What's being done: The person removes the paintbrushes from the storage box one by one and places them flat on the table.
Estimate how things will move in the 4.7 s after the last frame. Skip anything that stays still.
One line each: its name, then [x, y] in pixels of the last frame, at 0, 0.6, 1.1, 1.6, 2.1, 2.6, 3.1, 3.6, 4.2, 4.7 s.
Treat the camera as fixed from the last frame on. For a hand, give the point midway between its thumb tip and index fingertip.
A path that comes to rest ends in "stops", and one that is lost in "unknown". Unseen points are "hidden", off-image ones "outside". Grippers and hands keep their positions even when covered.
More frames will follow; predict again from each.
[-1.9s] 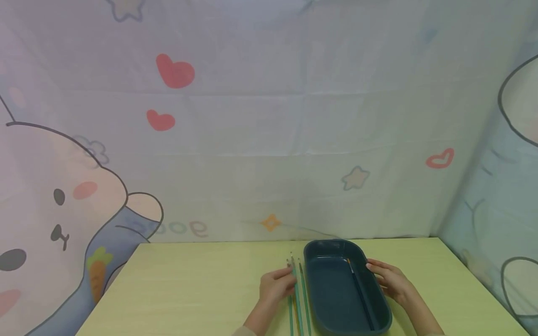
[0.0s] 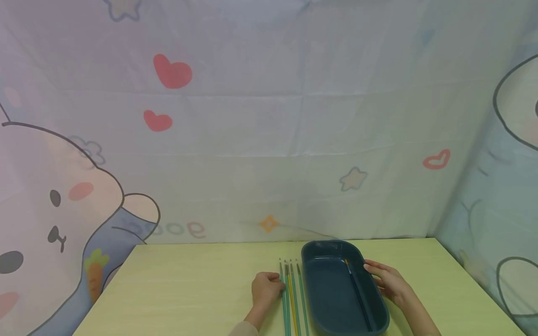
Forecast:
left hand: [279, 272] [278, 273] [278, 269] [280, 266] [285, 260] [291, 255] [302, 251] [315, 248] [332, 252] [342, 254]

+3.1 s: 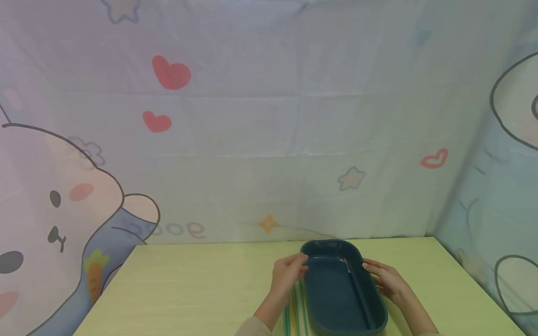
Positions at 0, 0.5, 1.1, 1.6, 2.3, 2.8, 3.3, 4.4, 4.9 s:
left hand: [301, 250] [314, 248] [331, 251] [340, 253] [345, 259] [344, 263] [347, 272] [341, 272] [342, 271]

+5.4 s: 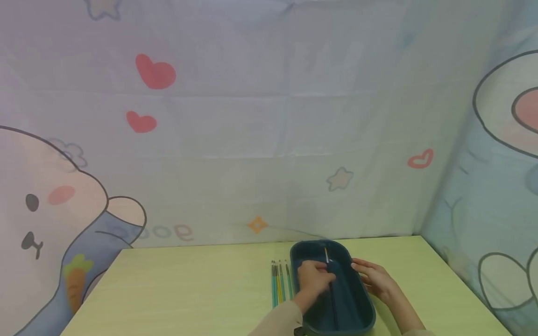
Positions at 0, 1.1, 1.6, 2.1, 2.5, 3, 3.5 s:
dark blue paintbrush: [331, 288] [321, 286] [303, 288] [287, 296] [275, 298] [268, 300] [269, 302]
left hand: [325, 265] [314, 258] [298, 261] [283, 267] [272, 271] [267, 274] [268, 276]

